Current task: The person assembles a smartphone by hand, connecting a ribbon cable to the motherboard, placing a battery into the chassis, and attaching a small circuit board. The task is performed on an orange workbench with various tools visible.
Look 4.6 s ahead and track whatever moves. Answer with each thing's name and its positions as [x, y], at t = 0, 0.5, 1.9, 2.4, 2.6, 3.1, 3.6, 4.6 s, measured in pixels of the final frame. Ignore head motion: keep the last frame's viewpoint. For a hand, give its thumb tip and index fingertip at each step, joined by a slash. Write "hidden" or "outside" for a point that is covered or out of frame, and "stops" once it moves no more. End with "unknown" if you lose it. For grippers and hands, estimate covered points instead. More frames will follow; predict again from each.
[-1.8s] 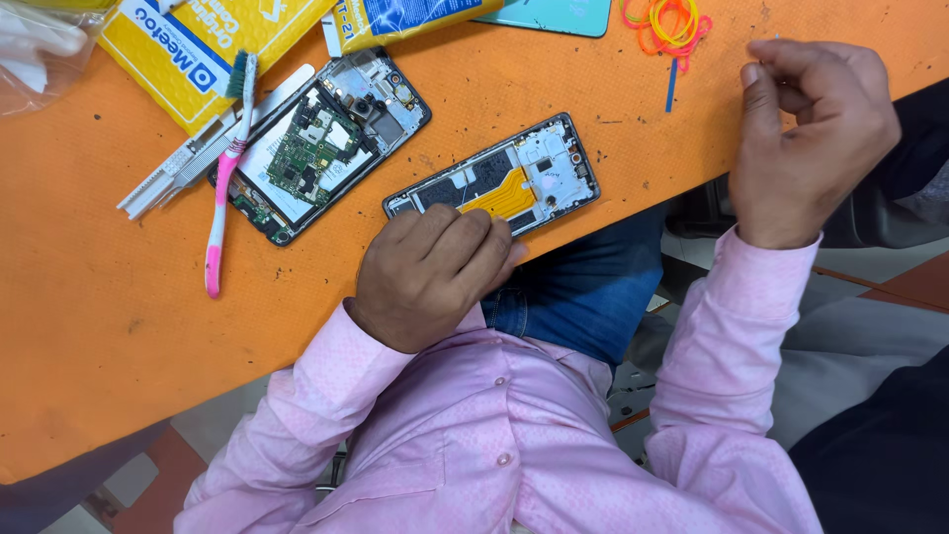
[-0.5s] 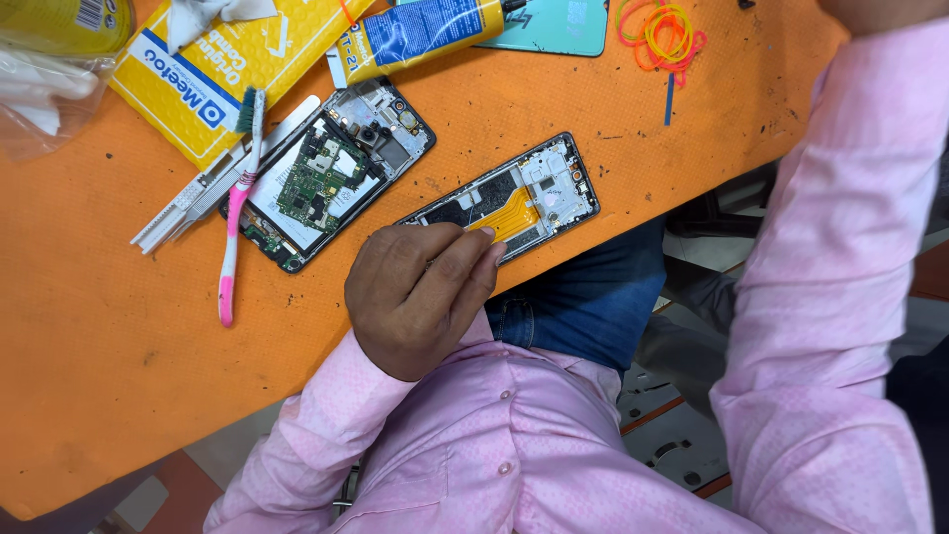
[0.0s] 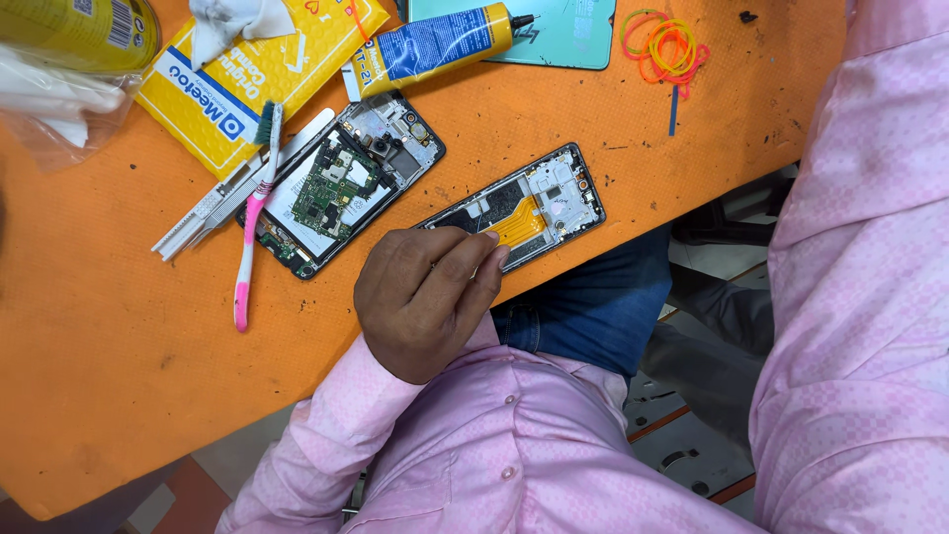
phone chassis with yellow ribbon cable: [507, 218] [514, 224] [500, 259] [501, 256] [500, 252] [518, 241] stops
green motherboard with metal shield: hidden hidden [524, 239] [457, 216] [436, 209] [432, 229] [465, 199] [478, 201]
left hand: [501, 254]/[489, 241] [507, 260]/[490, 233] [468, 277]/[463, 250] [407, 252]/[397, 233] [385, 246]/[374, 233] [374, 257]/[369, 242] [421, 206]/[422, 191] [433, 201]/[434, 189]

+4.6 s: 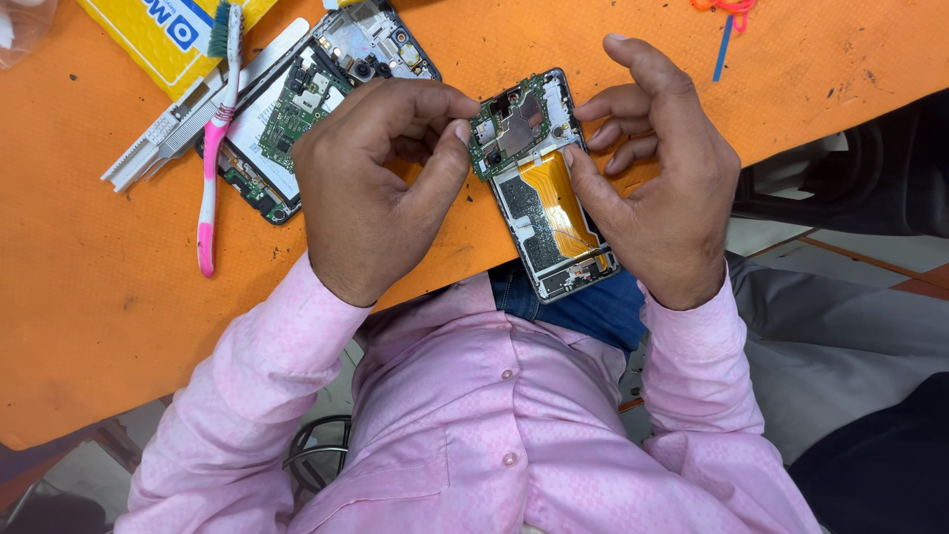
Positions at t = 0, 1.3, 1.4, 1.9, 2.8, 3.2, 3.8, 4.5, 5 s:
green motherboard with metal shield: [512, 126] [538, 127] [539, 126] [496, 89] [490, 84] [509, 96] [528, 126] stops
left hand: [457, 123]/[459, 108] [483, 135]/[491, 120] [480, 131]/[485, 118] [432, 105]/[430, 88] [430, 99]/[427, 85] [449, 107]/[450, 103] [473, 127]/[480, 110] [472, 126]/[472, 111] [474, 127]/[467, 114]
right hand: [567, 148]/[619, 55] [573, 149]/[619, 48] [570, 147]/[614, 48] [564, 140]/[575, 56] [595, 137]/[606, 92] [562, 187]/[534, 147] [561, 209]/[539, 170] [565, 204]/[538, 163] [568, 181]/[538, 122]

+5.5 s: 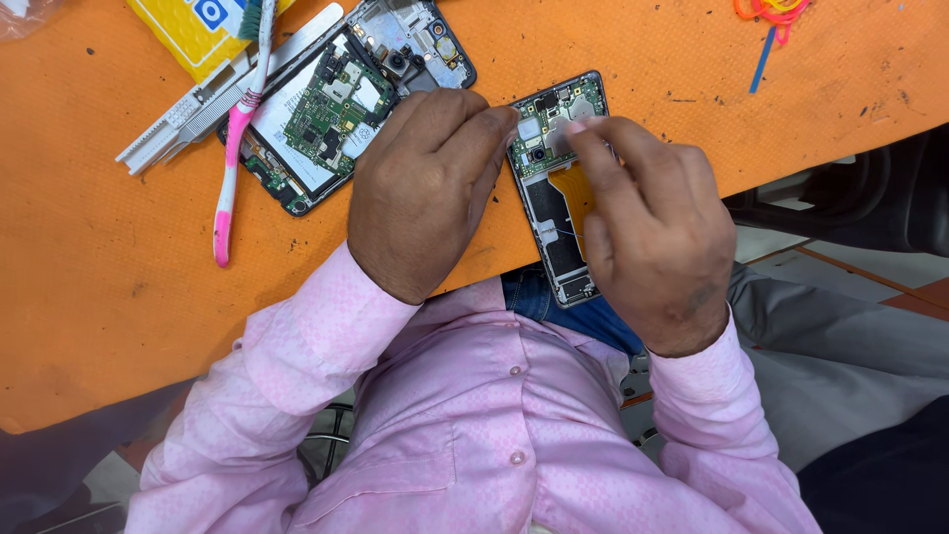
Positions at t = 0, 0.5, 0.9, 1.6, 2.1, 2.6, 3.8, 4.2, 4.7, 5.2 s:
phone chassis with yellow ribbon cable: [571, 190] [550, 208] stops
green motherboard with metal shield: [558, 126] [560, 140] stops
left hand: [508, 140]/[510, 115] [511, 141]/[509, 108] [508, 191]/[525, 133] [509, 190]/[519, 138] [507, 187]/[517, 143] [510, 191]/[520, 140] [515, 190]/[532, 129] [513, 189]/[527, 127] [514, 187]/[532, 111] [520, 185]/[532, 112]
right hand: [611, 194]/[589, 129] [594, 233]/[603, 174] [584, 200]/[619, 135] [575, 198]/[606, 115] [570, 201]/[598, 115] [575, 192]/[600, 104] [569, 237]/[550, 194] stops

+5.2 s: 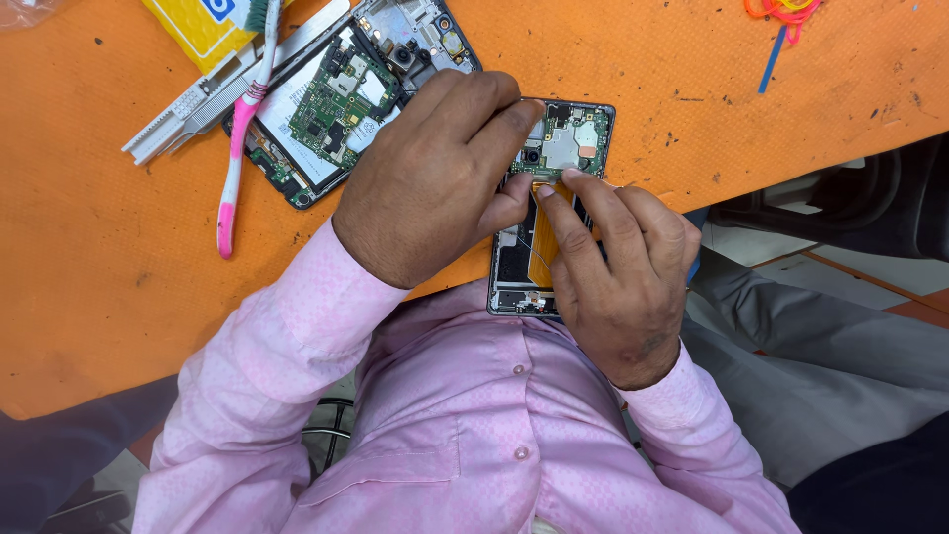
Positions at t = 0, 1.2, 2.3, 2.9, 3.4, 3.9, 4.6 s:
left hand: [519, 179]/[531, 104] [512, 181]/[514, 146] [515, 189]/[507, 154] [519, 192]/[516, 140] [504, 183]/[520, 125] [526, 183]/[550, 126] [522, 319]/[521, 254]
right hand: [564, 236]/[547, 186] [612, 166]/[630, 116] [626, 186]/[607, 141] [612, 188]/[584, 144] [599, 184]/[570, 144] [613, 200]/[580, 145] [638, 167]/[617, 98]

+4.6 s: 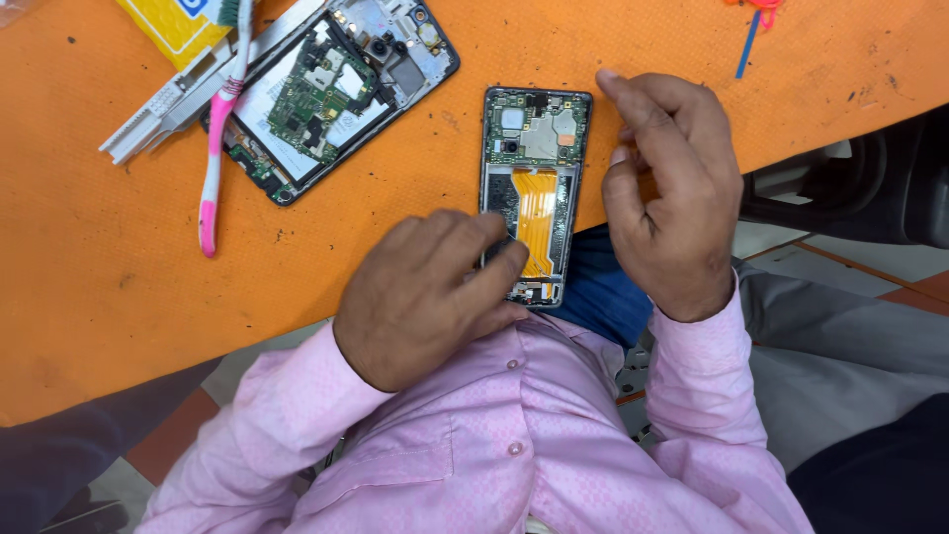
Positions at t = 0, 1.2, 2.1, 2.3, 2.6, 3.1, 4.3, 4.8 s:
phone chassis with yellow ribbon cable: [531, 197] [511, 178] [505, 182] stops
left hand: [517, 314]/[516, 248] [427, 306]/[446, 274] [479, 215]/[504, 148] [484, 210]/[507, 149] [486, 202]/[505, 150] [476, 213]/[508, 144] [483, 212]/[509, 148] [483, 219]/[507, 153]
right hand: [634, 159]/[613, 88] [618, 146]/[611, 115] [546, 150]/[613, 137] stops

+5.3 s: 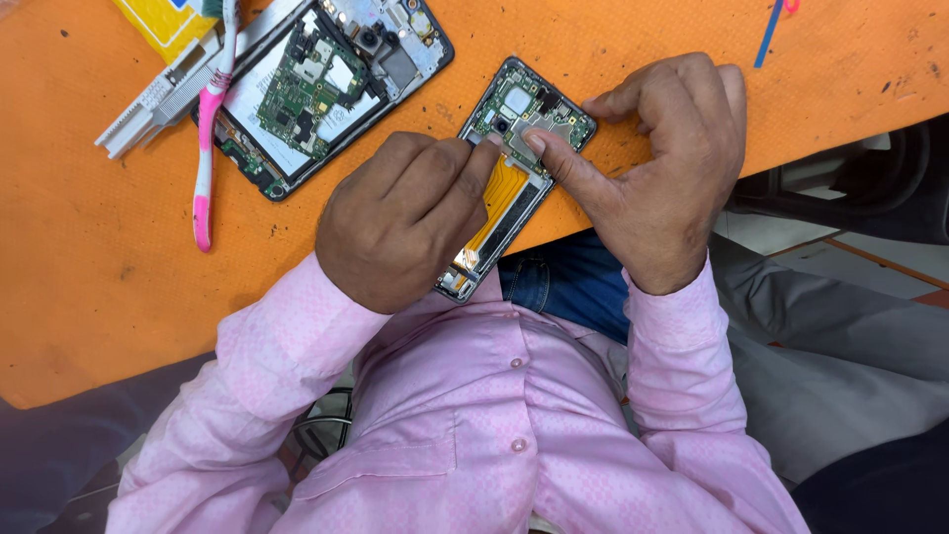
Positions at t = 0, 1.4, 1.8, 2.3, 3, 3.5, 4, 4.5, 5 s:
phone chassis with yellow ribbon cable: [497, 178] [500, 173] [500, 172] [495, 175] [496, 176] [497, 178] [522, 183] [537, 198] [545, 213]
green motherboard with metal shield: [531, 117] [534, 111] [534, 107] [530, 110] [532, 113] [534, 117] [568, 126] [588, 154] [599, 174]
left hand: [476, 195]/[494, 135] [501, 209]/[529, 156] [491, 204]/[520, 154] [486, 204]/[514, 153] [501, 209]/[525, 164] [484, 206]/[504, 172] [494, 176]/[486, 162] [512, 207]/[501, 183] [518, 229]/[505, 205]
right hand: [542, 141]/[610, 129] [543, 141]/[608, 125] [545, 141]/[609, 125] [545, 141]/[609, 125] [551, 137]/[611, 125] [568, 137]/[606, 114] [618, 179]/[635, 84] [583, 205]/[575, 184] [586, 217]/[579, 191]

